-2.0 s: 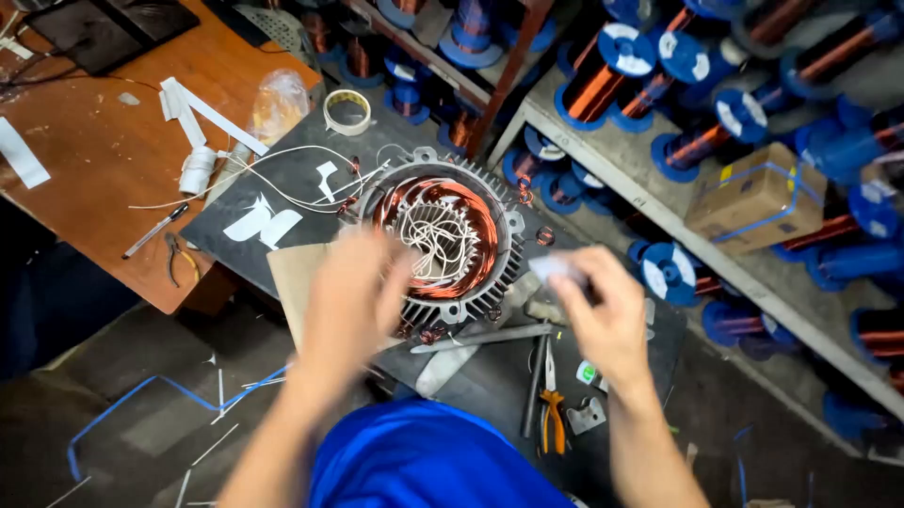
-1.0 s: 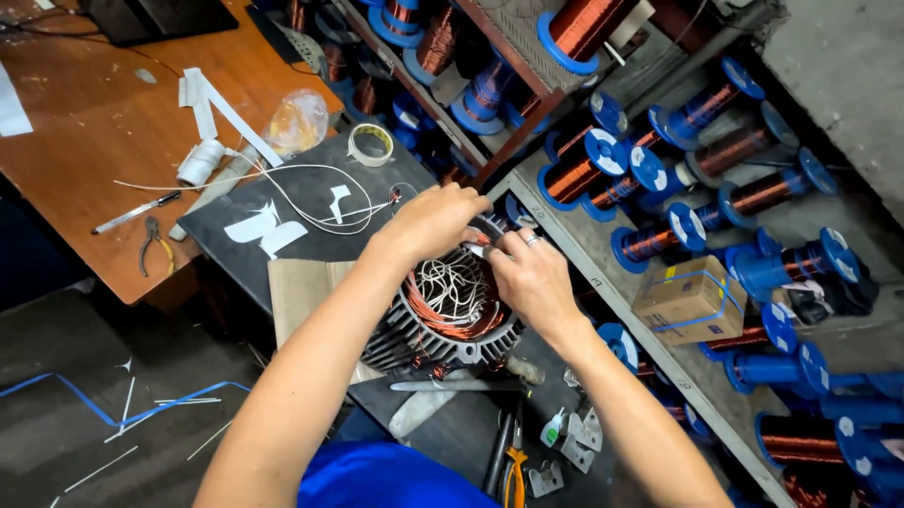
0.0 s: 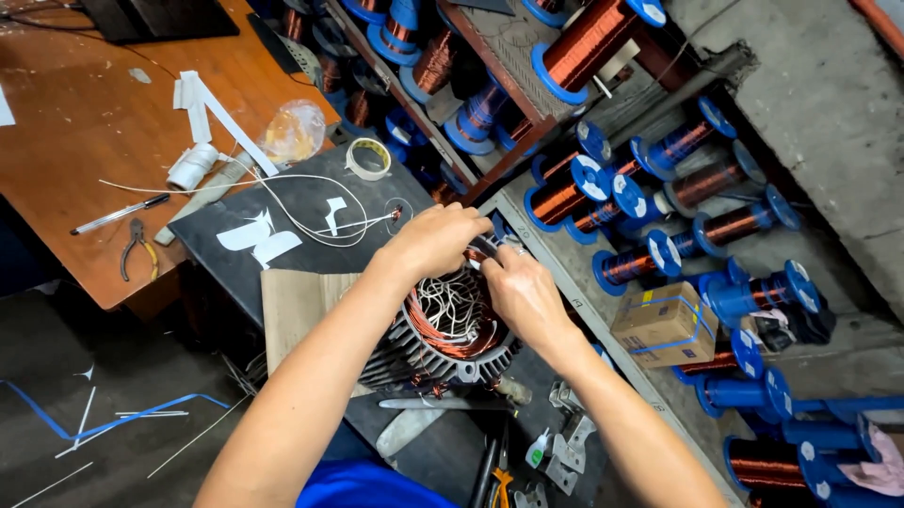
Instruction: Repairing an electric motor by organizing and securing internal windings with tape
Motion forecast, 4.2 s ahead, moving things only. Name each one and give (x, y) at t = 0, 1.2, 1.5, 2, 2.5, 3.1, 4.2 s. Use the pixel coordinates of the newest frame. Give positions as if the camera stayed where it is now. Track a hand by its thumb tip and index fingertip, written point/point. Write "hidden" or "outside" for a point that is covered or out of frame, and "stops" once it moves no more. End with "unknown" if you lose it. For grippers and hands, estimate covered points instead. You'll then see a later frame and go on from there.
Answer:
finned motor stator with copper windings: (452, 306) (450, 310) (458, 307) (445, 311) (443, 317) (435, 321) (434, 316)
left hand: (460, 260)/(486, 228) (468, 263)/(483, 230) (473, 264)/(502, 228) (484, 271)/(499, 269) (487, 280)/(497, 274) (489, 281)/(488, 275) (487, 281)/(501, 266)
right hand: (492, 273)/(496, 280) (506, 283)/(505, 280) (510, 280)/(501, 281) (496, 292)/(501, 295) (500, 292)/(510, 301) (497, 292)/(497, 285) (493, 299)/(495, 299)

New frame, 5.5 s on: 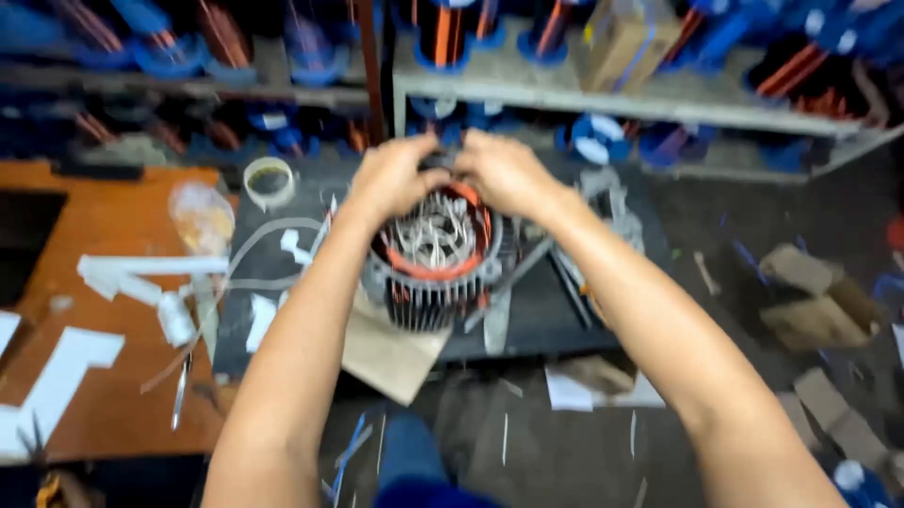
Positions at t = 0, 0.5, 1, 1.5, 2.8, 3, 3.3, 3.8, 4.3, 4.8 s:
finned motor stator with copper windings: (435, 243) (433, 235) (432, 241) (438, 228) (445, 220) (443, 227) (445, 240) (433, 232) stops
small white insulation paper piece: (290, 300) (290, 300) (290, 300) (290, 300) (290, 300) (290, 300) (290, 300) (281, 307) (276, 281) (410, 234)
brown cardboard sheet: (391, 353) (391, 353) (391, 353) (391, 353) (391, 353) (391, 353) (378, 338) (371, 344) stops
left hand: (445, 175)/(438, 156) (444, 172)/(444, 151) (437, 158)/(445, 137) (310, 361)/(312, 348) (407, 243)/(383, 243) (407, 262)/(360, 265) (367, 368)/(371, 364) (297, 322)/(276, 321) (275, 296)/(269, 310) (469, 329)/(482, 327)
right hand: (460, 184)/(459, 180) (486, 183)/(462, 191) (492, 188)/(463, 175) (521, 197)/(519, 179) (528, 211)/(501, 183) (530, 208)/(499, 184) (529, 207)/(508, 178) (534, 207)/(535, 181) (592, 279)/(601, 260) (482, 338)/(473, 319)

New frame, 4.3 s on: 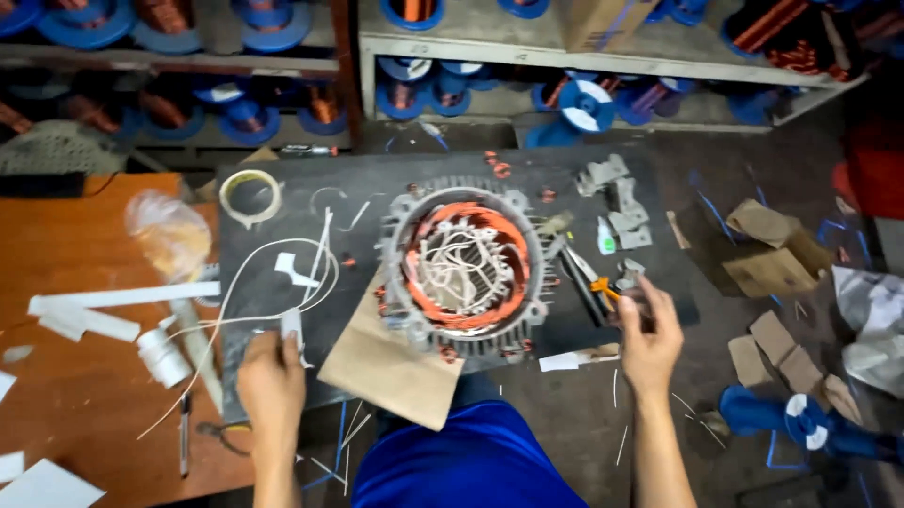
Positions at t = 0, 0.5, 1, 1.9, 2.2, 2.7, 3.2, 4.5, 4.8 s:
finned motor stator with copper windings: (465, 268) (465, 268) (465, 268) (408, 233) (473, 215) (473, 229) (494, 253) (464, 258) (464, 258)
small white insulation paper piece: (292, 327) (438, 267) (590, 204) (447, 118) (497, 115) (520, 134) (511, 129) (449, 204) (448, 226)
left hand: (288, 336)/(283, 352) (539, 394)/(547, 386) (367, 384)/(364, 370) (352, 304)/(342, 297) (398, 286)/(399, 252) (373, 223)/(370, 209) (417, 256)/(419, 212) (417, 218)/(375, 171) (409, 222)/(369, 174)
right hand: (627, 299)/(636, 278) (545, 394)/(530, 372) (590, 212)/(575, 205) (452, 133)/(443, 120) (479, 126)/(471, 113) (522, 135)/(509, 122) (512, 136)/(504, 116) (470, 181)/(456, 190) (458, 204)/(454, 209)

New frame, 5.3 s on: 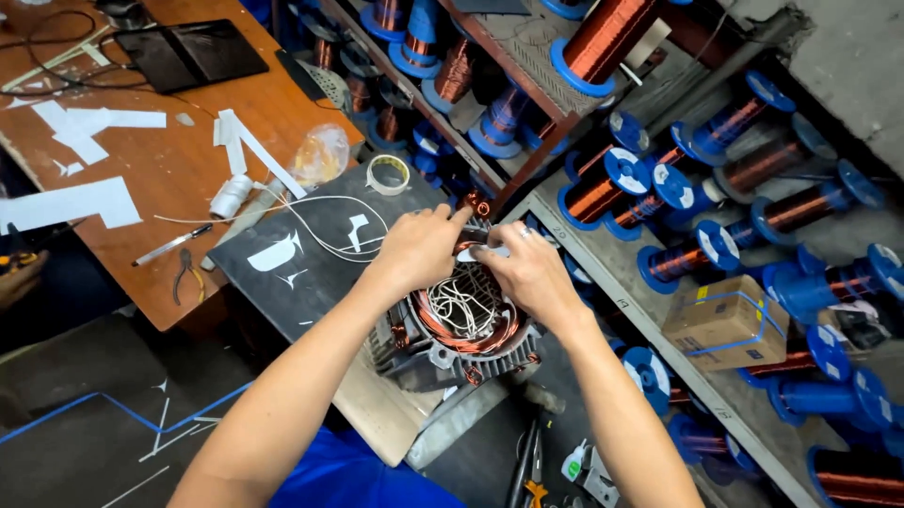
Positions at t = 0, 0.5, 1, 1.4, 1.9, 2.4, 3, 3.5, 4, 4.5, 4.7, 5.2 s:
left hand: (447, 256)/(464, 211) (463, 258)/(473, 217) (463, 252)/(471, 240) (465, 245)/(476, 223) (477, 251)/(484, 229) (477, 254)/(482, 234) (487, 252)/(479, 244) (490, 253)/(477, 241) (483, 252)/(481, 244) (494, 264)/(475, 252) (486, 253)/(475, 245) (494, 255)/(491, 245)
right hand: (484, 257)/(483, 260) (488, 243)/(492, 251) (502, 247)/(500, 250) (502, 254)/(503, 254) (508, 246)/(499, 249) (516, 252)/(509, 257) (507, 249)/(496, 255) (502, 252)/(494, 253) (493, 258)/(492, 270) (502, 263)/(508, 272) (505, 261)/(502, 273) (485, 257)/(491, 265)

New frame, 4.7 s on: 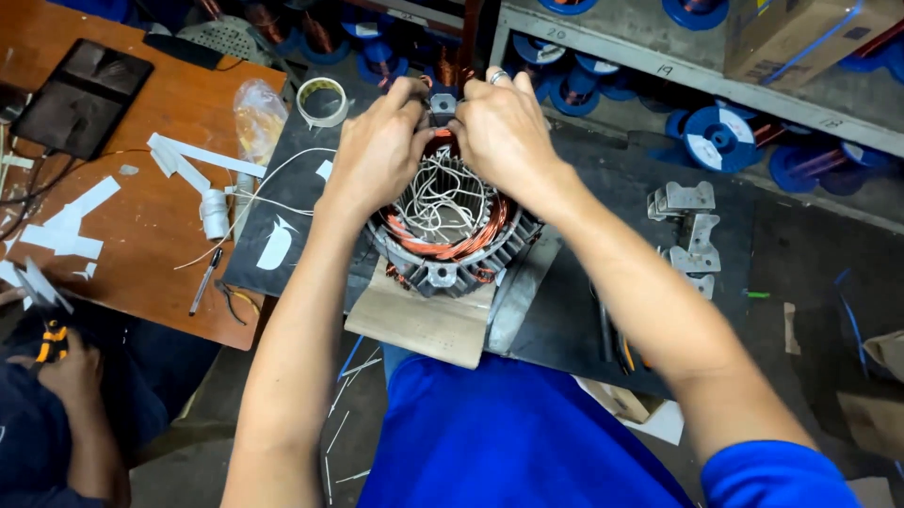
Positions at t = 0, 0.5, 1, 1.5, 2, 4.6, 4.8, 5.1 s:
finned motor stator with copper windings: (446, 203) (444, 204) (444, 202) (446, 202) (447, 199) (452, 177) (446, 178) (437, 181)
left hand: (431, 129)/(417, 126) (439, 126)/(432, 115) (450, 124)/(441, 89) (445, 121)/(436, 85) (443, 120)/(436, 88) unknown
right hand: (461, 122)/(467, 137) (441, 130)/(455, 134) (466, 130)/(470, 141) (465, 133)/(458, 124) (464, 133)/(465, 130) (385, 76)/(403, 71) (380, 79)/(404, 85) (384, 78)/(408, 87)

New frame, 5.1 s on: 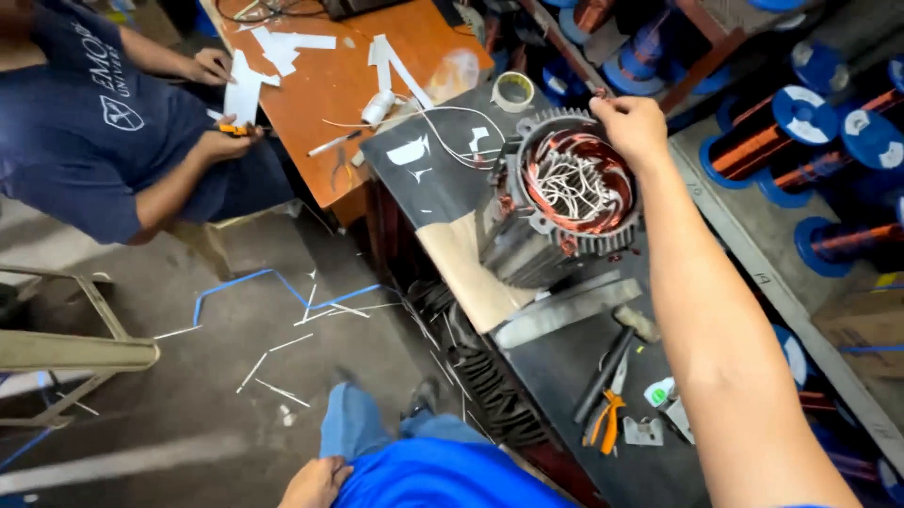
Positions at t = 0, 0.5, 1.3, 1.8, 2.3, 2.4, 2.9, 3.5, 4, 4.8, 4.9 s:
left hand: (356, 463)/(345, 474) (392, 465)/(378, 473) (613, 109)/(625, 61) (595, 90)/(621, 60) (611, 71)/(625, 50) (603, 80)/(610, 66) (559, 85)/(568, 71) (604, 116)/(596, 112) (597, 106)/(588, 104) (605, 116)/(586, 115) (604, 116)/(586, 114)
right hand: (594, 95)/(602, 115) (614, 95)/(606, 94) (608, 116)/(611, 78) (609, 111)/(615, 89) (611, 130)/(615, 66) (603, 122)/(611, 67) (605, 95)/(613, 86) (623, 105)/(615, 89) (629, 101)/(626, 90) (432, 398)/(461, 361) (448, 388)/(462, 352)

